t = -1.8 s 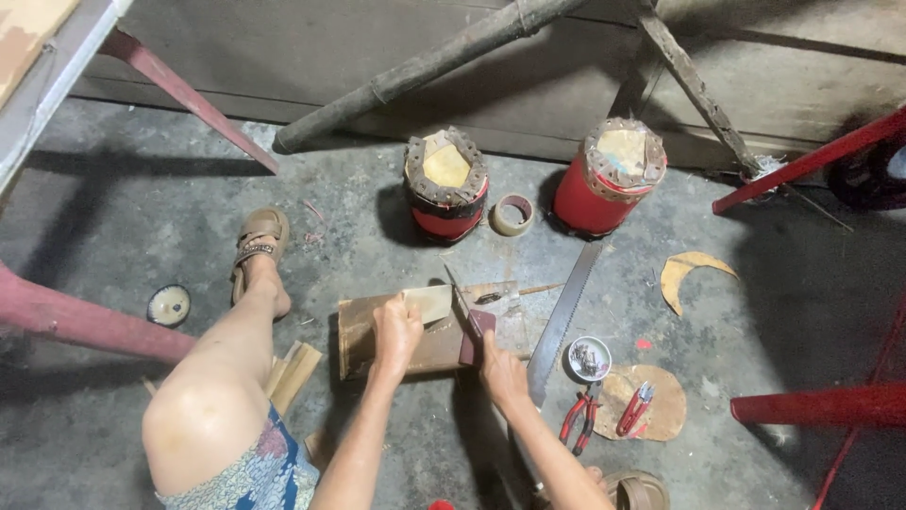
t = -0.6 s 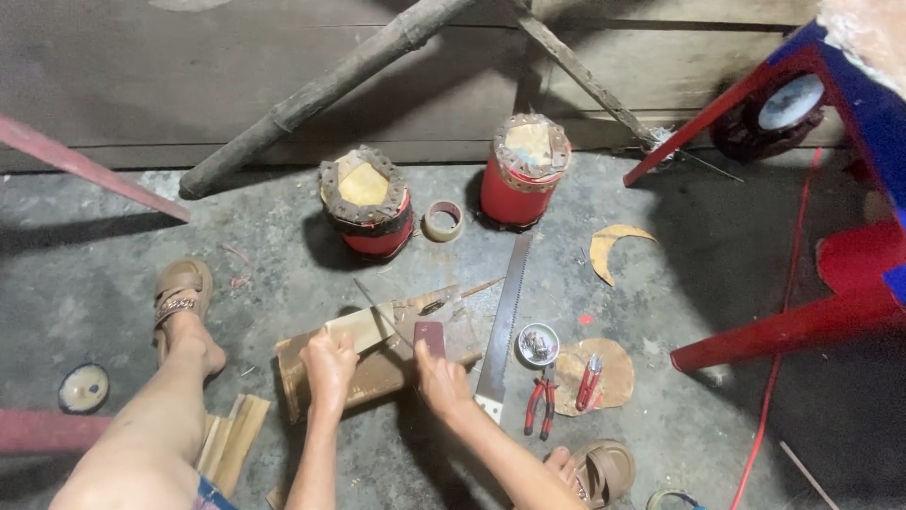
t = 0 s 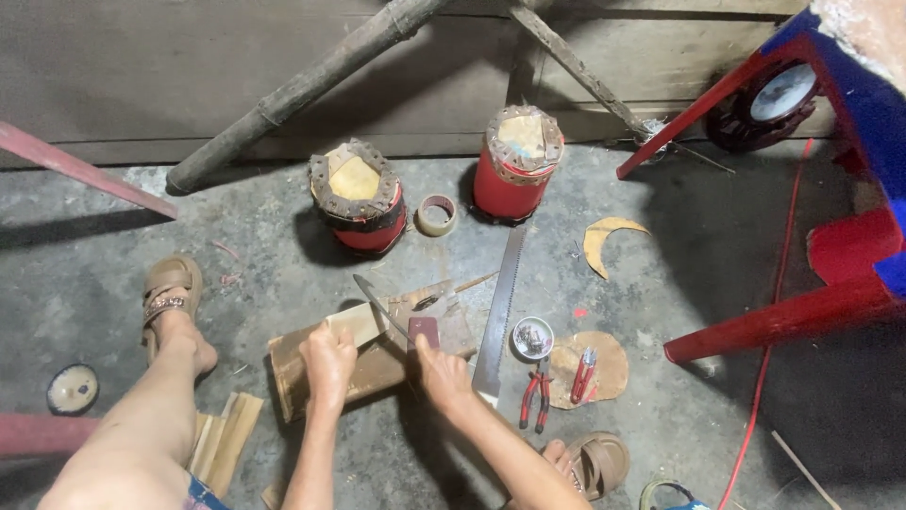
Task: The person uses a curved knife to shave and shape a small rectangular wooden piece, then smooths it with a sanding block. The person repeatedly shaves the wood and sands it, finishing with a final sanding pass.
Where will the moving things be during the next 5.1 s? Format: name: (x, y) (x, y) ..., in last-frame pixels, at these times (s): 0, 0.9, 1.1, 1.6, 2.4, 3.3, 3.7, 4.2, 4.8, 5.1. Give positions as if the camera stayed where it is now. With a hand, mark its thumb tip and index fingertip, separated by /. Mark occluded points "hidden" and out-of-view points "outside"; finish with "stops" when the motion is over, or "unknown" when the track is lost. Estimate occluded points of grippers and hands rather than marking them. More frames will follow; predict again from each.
curved knife with long handle: (401, 330) (402, 346) (413, 328) (432, 329) (413, 339) (428, 336) (423, 335) (432, 333) (447, 298) (467, 283)
small rectangular wooden piece: (348, 327) (350, 326) (355, 324) (364, 316) (370, 320) (361, 316) (359, 315) (364, 315) (390, 327) (392, 333)
left hand: (340, 328)/(343, 328) (345, 328)/(347, 325) (343, 330)/(347, 322) (360, 335)/(368, 319) (362, 336)/(375, 324) (354, 332)/(359, 320) (350, 329)/(354, 317) (357, 334)/(358, 321) (337, 327)/(313, 290) (349, 330)/(329, 296)
right hand: (427, 364)/(421, 345) (431, 363)/(424, 339) (438, 363)/(433, 342) (445, 371)/(444, 342) (442, 374)/(434, 350) (449, 363)/(446, 350) (446, 367)/(440, 352) (452, 364)/(447, 353) (459, 342)/(459, 330) (451, 309)/(449, 313)

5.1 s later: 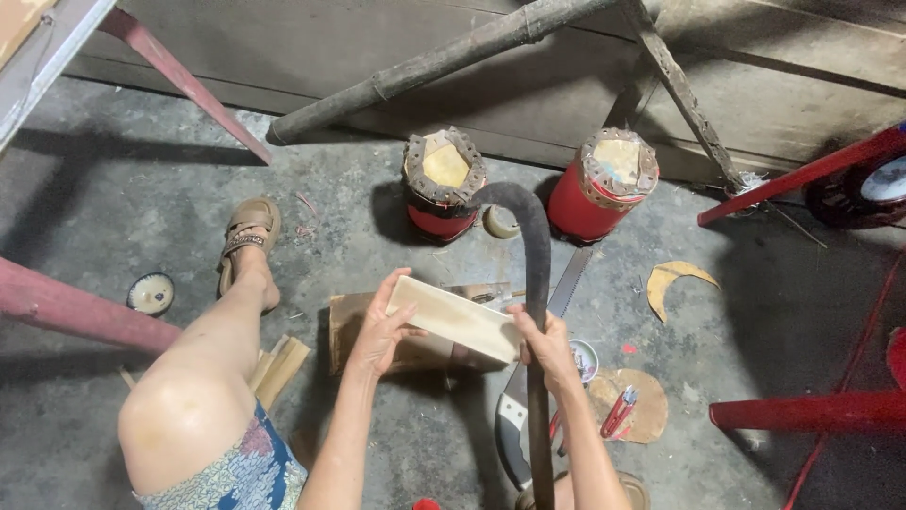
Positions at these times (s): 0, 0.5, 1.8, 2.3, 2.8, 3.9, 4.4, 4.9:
curved knife with long handle: (537, 290) (517, 299) (446, 335) (449, 327) (451, 329) (468, 322) stops
small rectangular wooden piece: (454, 319) (445, 306) (420, 301) (418, 301) (418, 301) (416, 300) (423, 299) (421, 305)
left hand: (416, 306)/(404, 269) (493, 365)/(485, 296) (397, 317)/(399, 325) (410, 312)/(415, 300) (410, 311)/(415, 296) (414, 310)/(415, 294) (415, 309)/(418, 293) (415, 320)/(432, 300)
right hand: (516, 311)/(510, 314) (490, 318)/(489, 334) (473, 357)/(467, 346) (465, 363)/(463, 343) (471, 365)/(466, 341) (479, 361)/(478, 346) (486, 365)/(485, 349) (488, 366)/(484, 350)

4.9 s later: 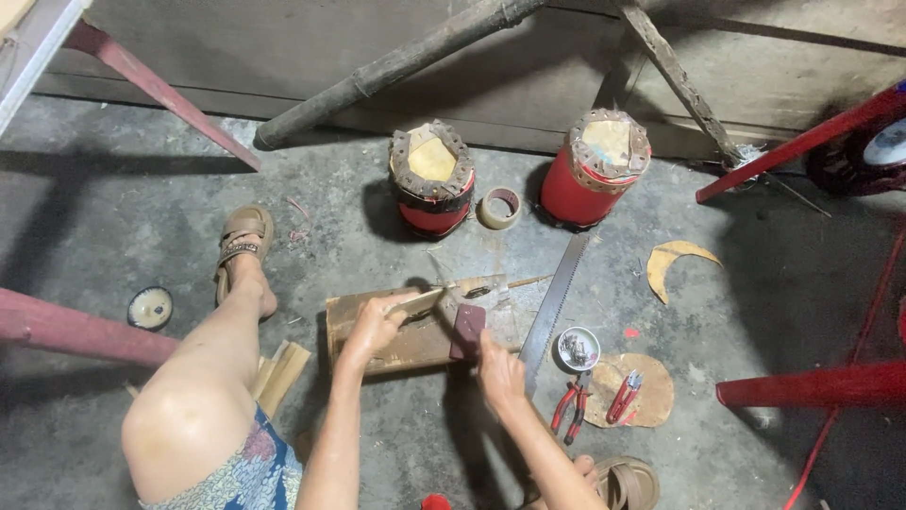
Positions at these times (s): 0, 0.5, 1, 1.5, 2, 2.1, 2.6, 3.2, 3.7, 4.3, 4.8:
curved knife with long handle: (469, 320) (465, 320) (478, 326) (464, 322) (437, 344) (436, 345) (443, 336) (447, 330) (448, 333) (451, 334) (453, 328)
left hand: (407, 319)/(422, 298) (405, 322)/(420, 301) (410, 318)/(425, 302) (412, 314)/(427, 301) (400, 318)/(424, 294) (398, 317)/(423, 303) (393, 323)/(402, 329) (404, 319)/(404, 328) (417, 309)/(420, 310) (404, 317)/(410, 321) (411, 315)/(420, 311)
right hand: (486, 359)/(482, 344) (484, 357)/(478, 341) (491, 362)/(491, 347) (480, 362)/(477, 351) (471, 367)/(458, 355) (471, 368)/(458, 356) (475, 367)/(465, 349) (481, 360)/(470, 351) (468, 366)/(463, 344) (473, 365)/(468, 347) (475, 361)/(470, 344)

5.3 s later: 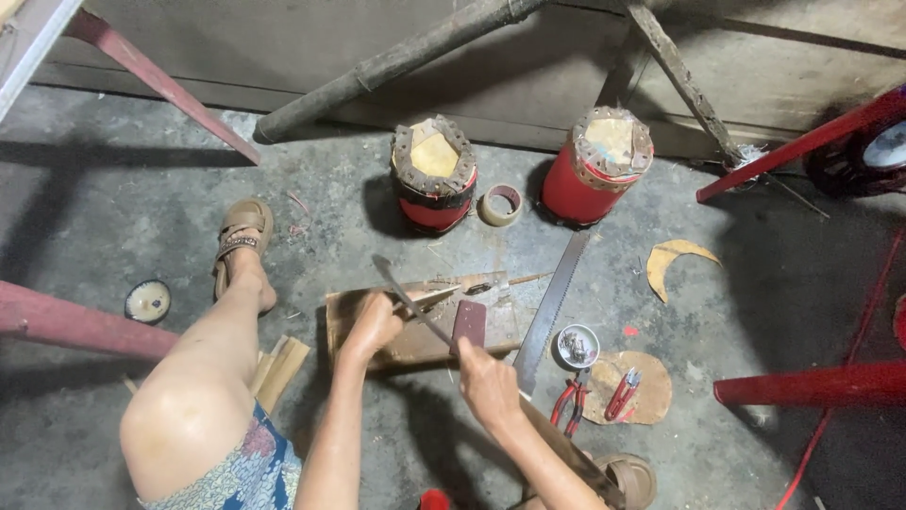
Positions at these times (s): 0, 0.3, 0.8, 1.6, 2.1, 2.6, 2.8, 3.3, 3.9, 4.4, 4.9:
curved knife with long handle: (444, 337) (456, 327) (474, 320) (441, 333) (436, 336) (450, 328) (444, 328) (446, 325) (452, 321) (462, 320) (464, 318)
left hand: (404, 321)/(415, 310) (412, 312)/(423, 304) (414, 311)/(427, 297) (403, 314)/(405, 317) (410, 317)/(410, 307) (411, 312)/(408, 306) (402, 310)/(403, 307) (411, 310)/(410, 305) (416, 307)/(407, 294) (413, 304)/(404, 295) (412, 316)/(402, 297)
right hand: (469, 368)/(462, 351) (478, 361)/(472, 341) (495, 354)/(487, 342) (471, 366)/(457, 346) (469, 359)/(452, 345) (464, 356)/(459, 339) (461, 356)/(456, 339) (465, 352)/(459, 336) (462, 364)/(464, 333) (470, 355)/(470, 338) (476, 351)/(473, 333)

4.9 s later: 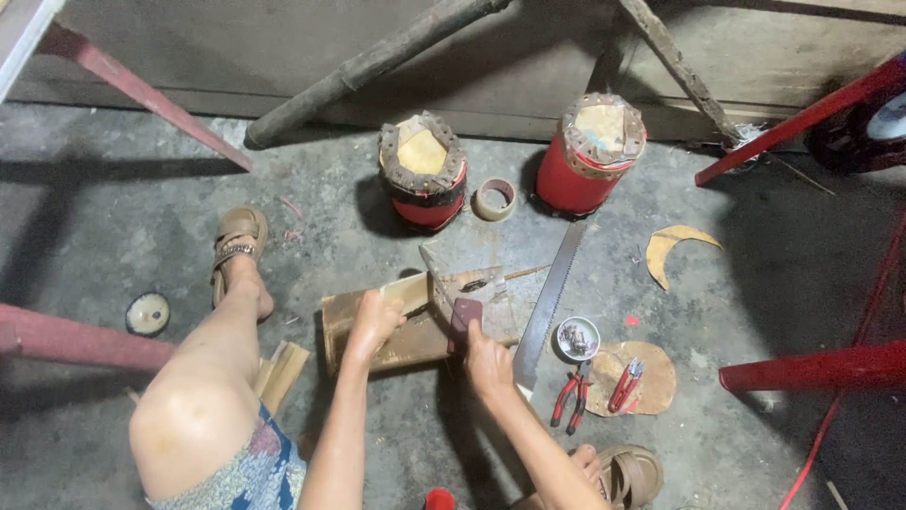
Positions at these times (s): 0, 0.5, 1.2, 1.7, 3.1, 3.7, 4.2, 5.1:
curved knife with long handle: (460, 316) (458, 316) (432, 331) (436, 322) (490, 328) (435, 449) stops
small rectangular wooden piece: (402, 295) (404, 294) (412, 293) (405, 293) (401, 289) (431, 303) (464, 286) (393, 329)
left hand: (407, 317)/(396, 298) (416, 315)/(404, 295) (399, 312)/(404, 307) (407, 311)/(408, 301) (394, 311)/(396, 289) (411, 320)/(407, 292) (351, 296)/(344, 274) (377, 288)/(382, 261)
right hand: (474, 348)/(470, 331) (478, 349)/(474, 329) (450, 358)/(447, 338) (455, 351)/(451, 329) (502, 351)/(501, 333) (509, 306)/(533, 291) (514, 280)/(523, 276) (397, 382)/(405, 366)

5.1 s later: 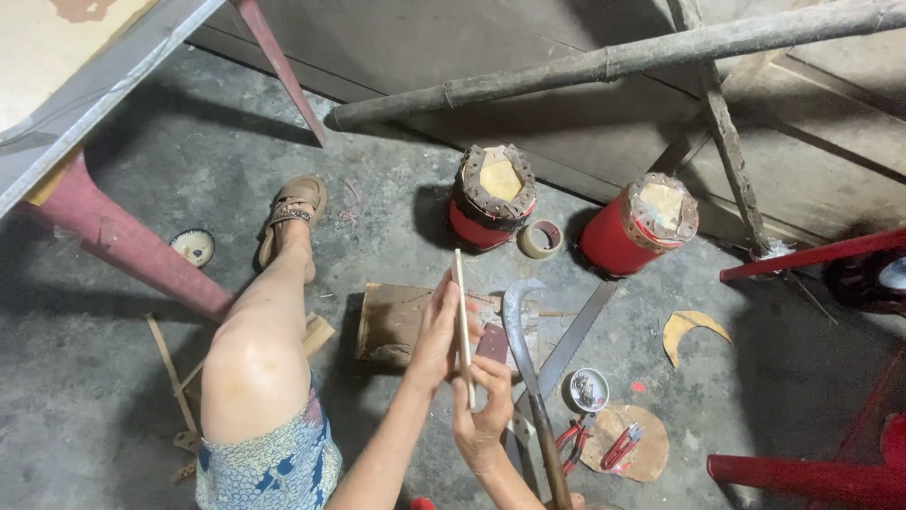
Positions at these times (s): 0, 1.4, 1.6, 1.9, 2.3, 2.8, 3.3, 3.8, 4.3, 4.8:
small rectangular wooden piece: (463, 329) (478, 365) (486, 373) (485, 371) (474, 369) (480, 380) (474, 379) (464, 360) (479, 374) (467, 378)
maroon sanding block: (491, 347) (485, 332) (522, 305) (498, 325) (474, 335) (509, 310) (510, 303) (471, 333) (520, 296) (506, 308)
left hand: (457, 287)/(461, 265) (506, 333)/(507, 316) (514, 343)/(518, 327) (509, 348)/(515, 333) (504, 344)/(504, 326) (508, 343)/(500, 311) (497, 342)/(494, 306) (480, 325)/(475, 289) (502, 335)/(511, 318) (474, 346)/(503, 346)
right hand: (458, 378)/(471, 365) (482, 370)/(468, 349) (502, 337)/(500, 341) (485, 360)/(493, 365) (482, 378)/(466, 354) (502, 338)/(492, 320) (516, 332)/(505, 313) (473, 374)/(467, 348) (506, 325)/(507, 313) (500, 317)/(506, 336)

